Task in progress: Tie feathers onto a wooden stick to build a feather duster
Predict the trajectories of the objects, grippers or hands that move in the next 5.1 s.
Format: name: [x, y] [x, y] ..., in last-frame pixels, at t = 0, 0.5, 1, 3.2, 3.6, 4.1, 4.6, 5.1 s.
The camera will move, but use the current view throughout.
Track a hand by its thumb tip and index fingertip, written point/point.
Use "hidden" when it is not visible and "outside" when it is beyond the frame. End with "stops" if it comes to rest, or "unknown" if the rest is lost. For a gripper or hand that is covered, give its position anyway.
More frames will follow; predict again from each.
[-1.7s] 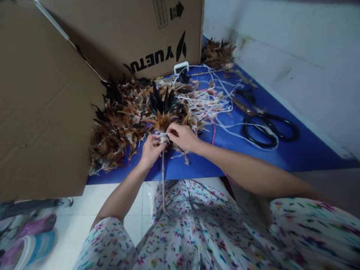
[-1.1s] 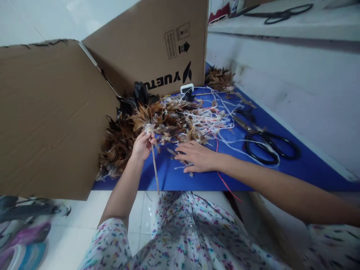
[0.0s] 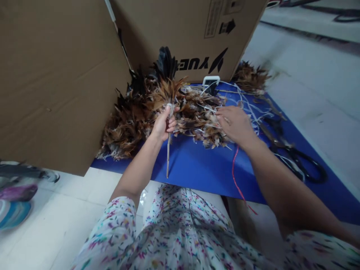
feather duster on wooden stick: [169, 106] [183, 119] [188, 122] [187, 124] [186, 122] [184, 120] [182, 118] [181, 121]
small brown feather tuft: hidden hidden hidden hidden [111, 133] [125, 131] [161, 134] [185, 116]
left hand: [170, 103]/[179, 110] [184, 120]/[185, 126] [193, 123]/[190, 130] [190, 124]/[190, 130] [189, 124]/[189, 130] unknown
right hand: [218, 117]/[213, 117] [176, 128]/[172, 128] [129, 147]/[129, 145] [105, 143]/[104, 147] [113, 140]/[113, 143] [131, 126]/[126, 125] [173, 129]/[167, 126] [192, 127]/[191, 127]

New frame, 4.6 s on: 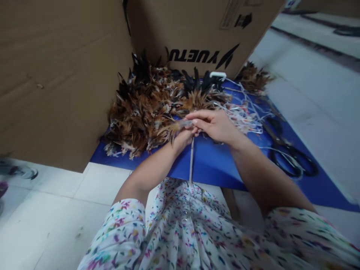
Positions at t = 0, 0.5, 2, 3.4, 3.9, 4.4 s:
feather duster on wooden stick: [195, 111] [194, 114] [205, 115] [207, 117] [204, 116] [204, 122]
small brown feather tuft: [177, 127] [202, 109] [210, 107] hidden hidden hidden
left hand: [200, 122]/[196, 124] [198, 115]/[199, 118] [204, 113]/[207, 123] [206, 120]/[208, 125] [204, 121]/[206, 125] [204, 123]/[204, 127]
right hand: [192, 121]/[184, 119] [209, 121]/[208, 121] [206, 120]/[206, 124] [206, 123]/[206, 123] [207, 123]/[203, 121] [146, 143]/[142, 148]

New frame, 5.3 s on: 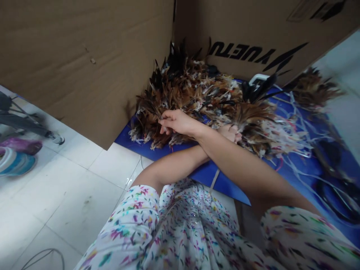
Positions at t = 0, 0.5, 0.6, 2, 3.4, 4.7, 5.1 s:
feather duster on wooden stick: [234, 132] [231, 134] [237, 122] [254, 130] [263, 133] [255, 132] [254, 132]
long dark feather tuft: [160, 110] [249, 76] [291, 84] [287, 116] [297, 122] hidden hidden
right hand: [159, 122]/[162, 125] [232, 112]/[232, 112] [263, 120]/[264, 117] [253, 136]/[256, 136] [265, 133]/[260, 136] [251, 133]/[260, 140] [249, 131]/[255, 140]

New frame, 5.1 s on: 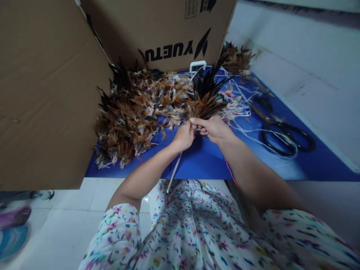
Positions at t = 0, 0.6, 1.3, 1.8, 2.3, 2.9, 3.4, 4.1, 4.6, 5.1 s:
feather duster on wooden stick: [195, 119] [191, 124] [189, 111] [189, 120] [183, 116] [183, 113] [181, 111] [183, 108] [189, 111] [190, 112]
brown and black feather tuft: hidden hidden [148, 108] [145, 97] [169, 78] [197, 107] [205, 106] [202, 104] [200, 105] [199, 103]
left hand: [195, 124]/[195, 129] [196, 127]/[193, 128] [194, 127]/[193, 128] [193, 122]/[191, 127] [188, 118]/[186, 122] [187, 113]/[185, 120] [184, 114]/[185, 117] [189, 107]/[186, 117] [197, 110]/[193, 120] [199, 113]/[192, 122]
right hand: [187, 121]/[198, 125] [183, 111]/[179, 110] [155, 112]/[154, 112] [155, 101]/[154, 104] [170, 90]/[177, 90] [196, 114]/[201, 115] [201, 112]/[204, 112] [196, 111]/[199, 115] [193, 111]/[199, 115] [191, 113]/[197, 118]

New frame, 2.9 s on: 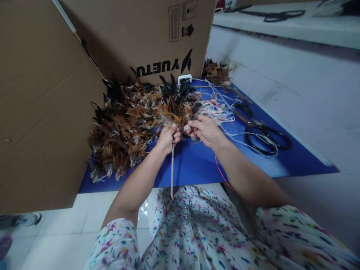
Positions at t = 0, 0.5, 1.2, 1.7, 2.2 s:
brown and black feather tuft: [186, 116] [193, 115] [190, 114] [188, 115] [187, 113]
left hand: [178, 122]/[176, 129] [175, 123]/[176, 126] [178, 117]/[177, 126] [185, 120]/[184, 129] [187, 122]/[183, 130]

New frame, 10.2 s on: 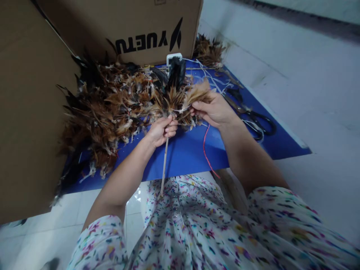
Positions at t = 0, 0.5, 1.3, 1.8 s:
light tan feather tuft: [196, 97] [187, 104] [181, 105] [181, 102]
left hand: [174, 116]/[174, 119] [175, 118]/[178, 121] [177, 118]/[181, 121] [177, 119]/[176, 121]
right hand: [189, 104]/[191, 100] [185, 111]/[186, 108] [179, 113]/[181, 110] [177, 111]/[179, 109]

